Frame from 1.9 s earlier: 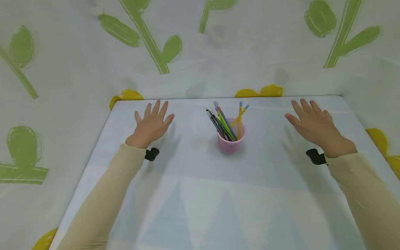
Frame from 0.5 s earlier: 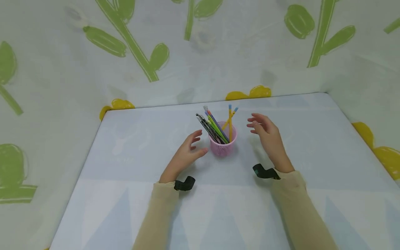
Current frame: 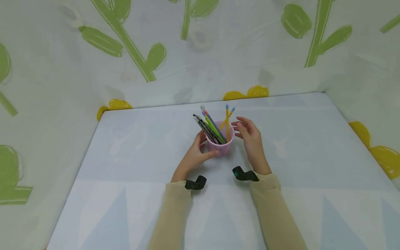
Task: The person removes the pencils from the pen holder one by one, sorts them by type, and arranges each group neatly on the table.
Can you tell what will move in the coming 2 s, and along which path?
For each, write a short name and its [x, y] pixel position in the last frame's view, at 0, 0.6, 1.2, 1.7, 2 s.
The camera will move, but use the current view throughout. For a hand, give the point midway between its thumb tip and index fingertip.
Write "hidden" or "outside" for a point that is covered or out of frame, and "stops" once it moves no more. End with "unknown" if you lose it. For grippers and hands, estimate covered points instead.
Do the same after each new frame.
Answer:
right hand: [237, 121] [223, 125] [222, 127] [221, 127] [228, 121]

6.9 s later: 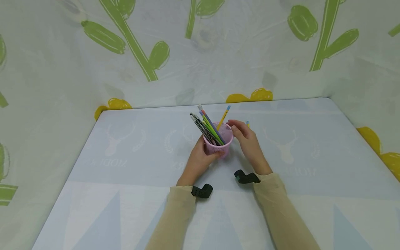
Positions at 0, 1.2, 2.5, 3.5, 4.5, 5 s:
black and silver striped pencil: hidden hidden [204, 128] [202, 131] [177, 134] [170, 139]
left hand: [215, 142] [213, 141] [203, 132] [202, 132] [171, 126] [167, 132]
right hand: [230, 124] [220, 133] [217, 138] stops

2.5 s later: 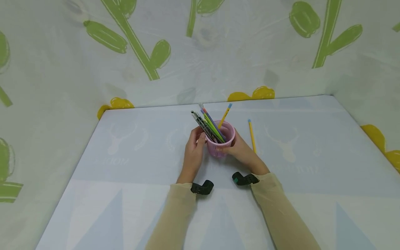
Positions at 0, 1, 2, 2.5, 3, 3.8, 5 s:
black and silver striped pencil: [205, 126] [203, 129] [178, 133] [171, 138] [167, 143] [164, 145] [165, 145]
left hand: [204, 130] [203, 130] [172, 125] [168, 130] [165, 138] [163, 141] [170, 133]

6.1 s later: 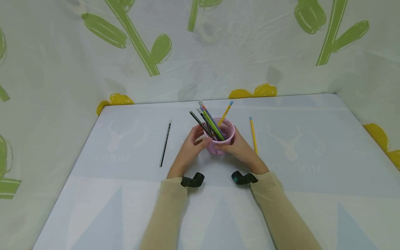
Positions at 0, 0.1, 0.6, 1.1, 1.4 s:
right hand: [217, 132] [216, 132] [215, 133] [221, 132] [224, 128]

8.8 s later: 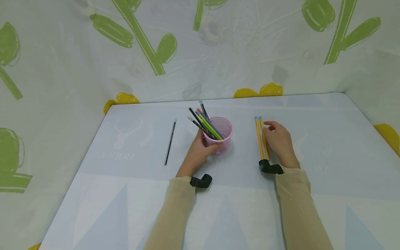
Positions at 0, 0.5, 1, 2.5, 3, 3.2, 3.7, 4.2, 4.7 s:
left hand: [215, 133] [215, 134] [215, 134] [214, 132] [213, 135] [213, 136] [210, 135] [205, 131] [203, 129]
right hand: [264, 125] [260, 121] [247, 119] [219, 130] stops

